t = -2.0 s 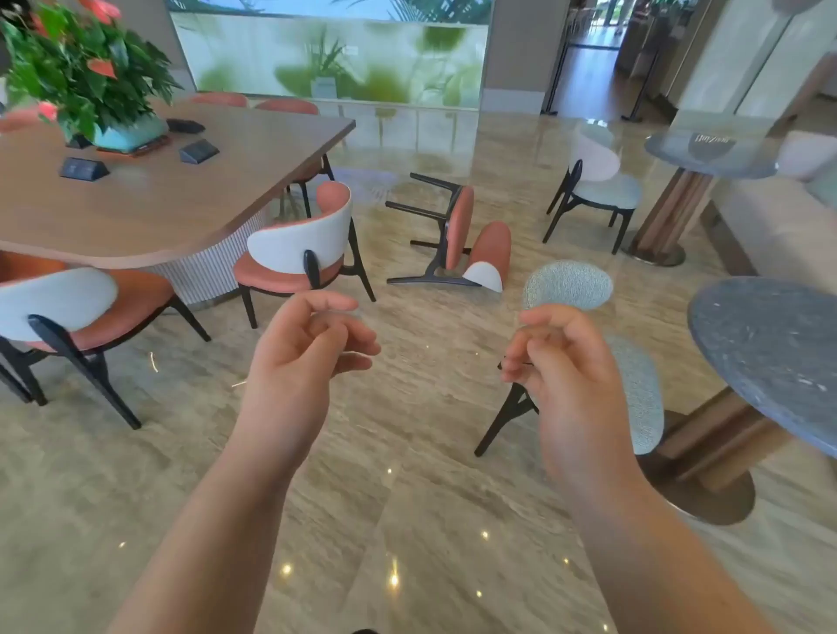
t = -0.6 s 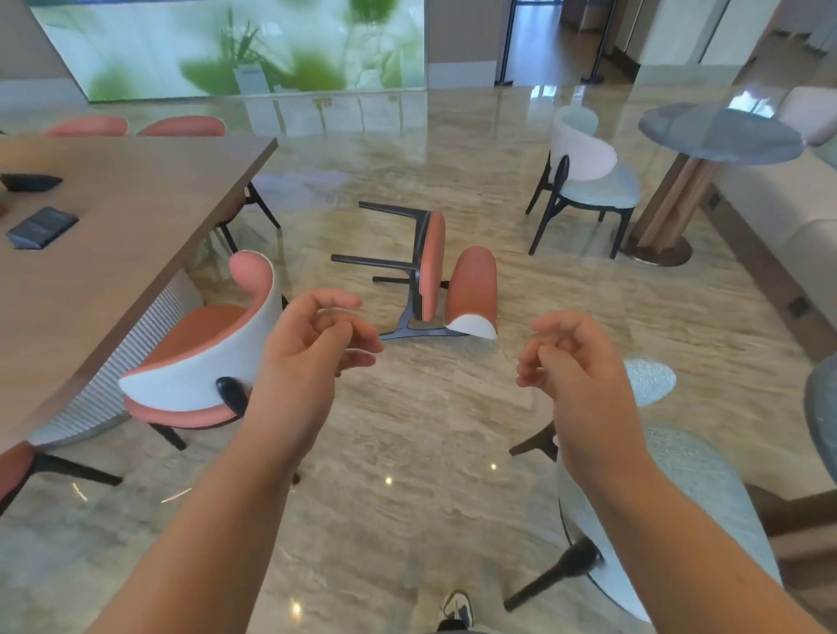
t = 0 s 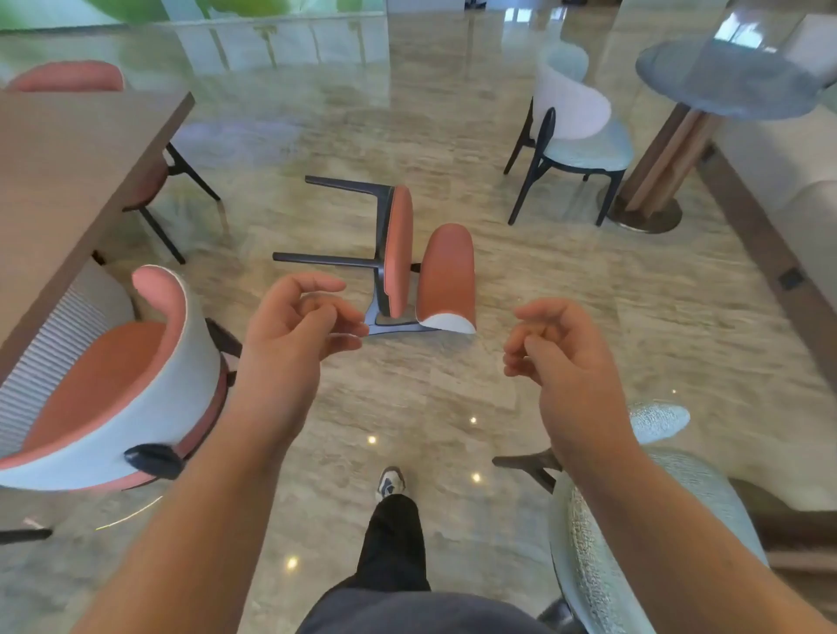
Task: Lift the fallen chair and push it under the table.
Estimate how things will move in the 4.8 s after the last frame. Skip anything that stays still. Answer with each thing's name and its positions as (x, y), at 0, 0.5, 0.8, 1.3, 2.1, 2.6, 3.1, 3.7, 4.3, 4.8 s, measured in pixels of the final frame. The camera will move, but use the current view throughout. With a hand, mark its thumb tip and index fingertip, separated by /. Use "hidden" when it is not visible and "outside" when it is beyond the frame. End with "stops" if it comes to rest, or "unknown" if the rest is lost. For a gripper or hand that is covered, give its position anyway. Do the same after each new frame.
coral and white padded chair: (402, 265) (402, 265) (402, 265) (402, 265) (402, 265) (402, 265) (402, 265) (402, 265) (433, 290) (420, 251)
left hand: (326, 315)/(342, 289) (390, 126)/(404, 108) (440, 85)/(454, 71) (415, 69)/(427, 49) (428, 134)/(429, 116) (494, 189)/(489, 171) (493, 285)/(491, 280) (478, 322)/(477, 325) (473, 321)/(467, 324) (456, 286)/(452, 291)
right hand: (530, 345)/(513, 319) (520, 149)/(511, 128) (549, 102)/(540, 87) (507, 64)/(498, 49) (475, 87)/(469, 84) (505, 155)/(501, 148) (503, 252)/(498, 255) (476, 289)/(469, 285) (470, 284)/(467, 284) (457, 243)/(454, 244)

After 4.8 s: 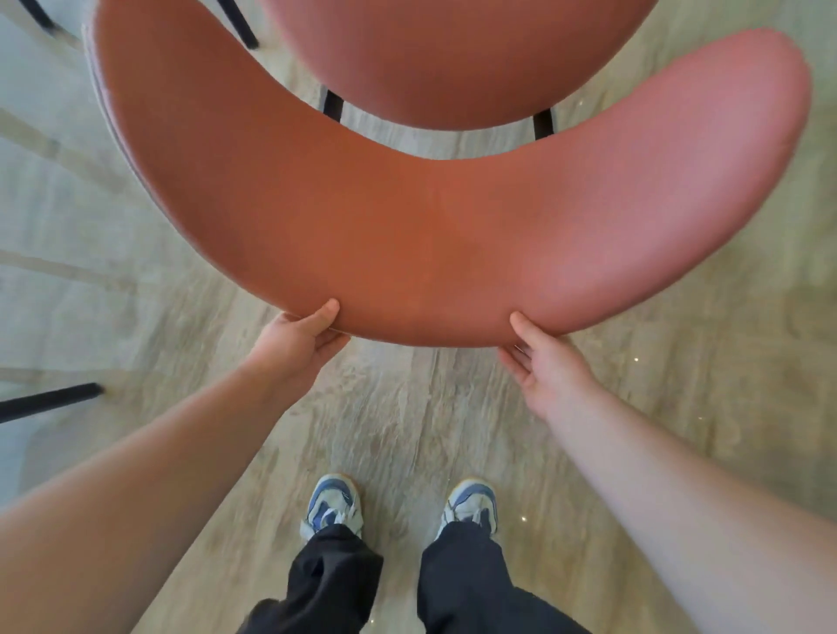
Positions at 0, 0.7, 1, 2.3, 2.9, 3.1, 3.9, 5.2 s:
coral and white padded chair: (442, 177) outside outside outside outside outside outside outside
left hand: (335, 305)/(334, 296) outside outside outside outside outside outside outside
right hand: (509, 315)/(519, 309) outside outside outside outside outside outside outside

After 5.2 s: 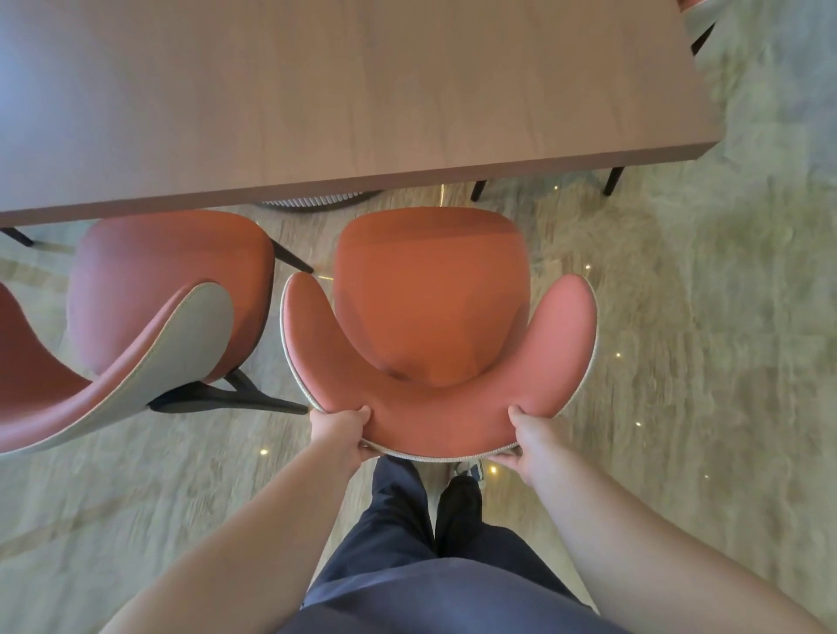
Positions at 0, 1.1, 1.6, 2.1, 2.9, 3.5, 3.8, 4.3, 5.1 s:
coral and white padded chair: (434, 342) (436, 348) (433, 337) (423, 314) (424, 296) (424, 293) (423, 287) (425, 283) (423, 263)
left hand: (368, 414)/(344, 409) (327, 353)/(304, 347) (304, 329)/(300, 315) (296, 294)/(290, 283) (307, 265)/(300, 253) (312, 250)/(298, 246) (323, 265)/(282, 247) (385, 330)/(380, 294) (327, 320)/(324, 269)
right hand: (504, 409)/(523, 414) (540, 366)/(547, 370) (554, 340)/(564, 330) (546, 289)/(552, 277) (537, 258)/(540, 247) (529, 243)/(540, 241) (524, 256)/(559, 243) (457, 326)/(460, 297) (460, 298)/(460, 258)

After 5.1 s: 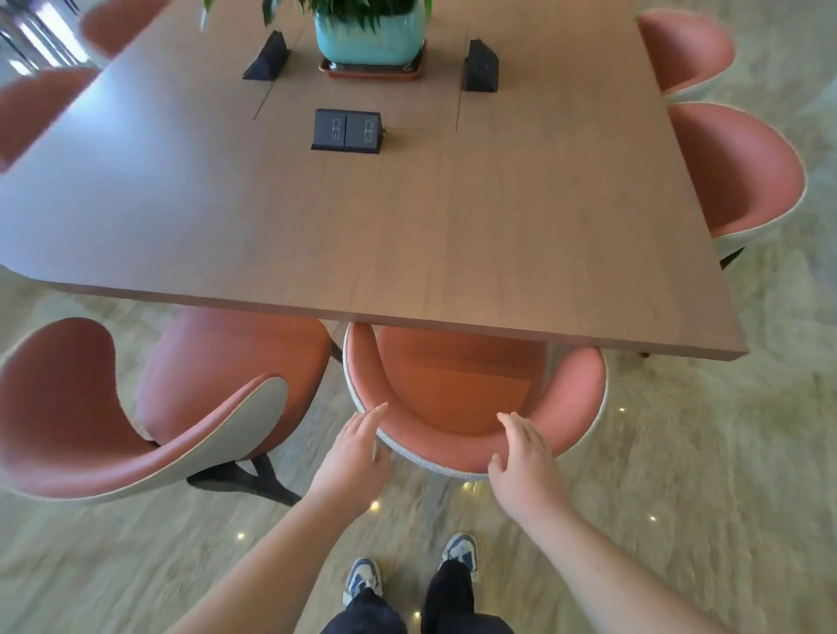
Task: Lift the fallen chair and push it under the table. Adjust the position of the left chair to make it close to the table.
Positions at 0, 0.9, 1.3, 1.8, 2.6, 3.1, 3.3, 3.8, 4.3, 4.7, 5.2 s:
coral and white padded chair: (183, 405) (183, 405) (183, 405) (183, 405) (183, 405) (183, 405) (183, 405) (182, 415) (181, 420) (192, 405) (208, 393)
left hand: (376, 448)/(383, 400) outside unknown
right hand: (498, 454)/(502, 415) outside unknown

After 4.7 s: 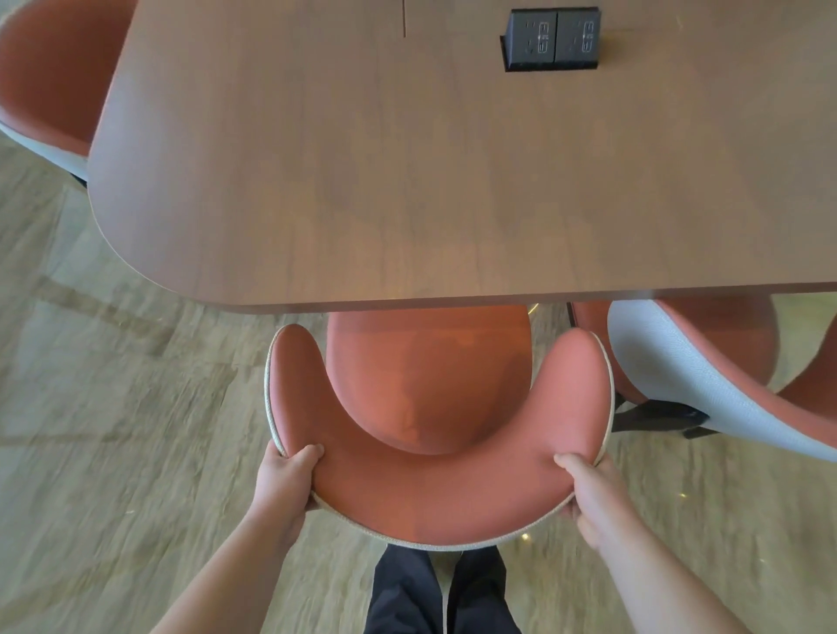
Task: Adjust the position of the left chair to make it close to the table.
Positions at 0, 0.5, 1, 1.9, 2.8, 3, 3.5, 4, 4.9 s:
coral and white padded chair: (709, 366) (709, 366) (709, 366) (709, 366) (709, 366) (709, 366) (731, 382) (731, 383) (715, 385)
coral and white padded chair: (434, 425) (445, 406) (445, 399) (434, 389) stops
left hand: (318, 448)/(311, 433) (337, 421)/(331, 410) (344, 413)/(335, 402) (391, 436)/(400, 400) (807, 425)/(733, 421) (808, 389)/(756, 406) (737, 377)/(691, 374) (718, 382)/(707, 370) (703, 381)/(684, 369)
right hand: (555, 459)/(560, 446) (567, 419)/(575, 402) (565, 411)/(572, 395) (642, 460)/(646, 424) outside outside outside outside outside

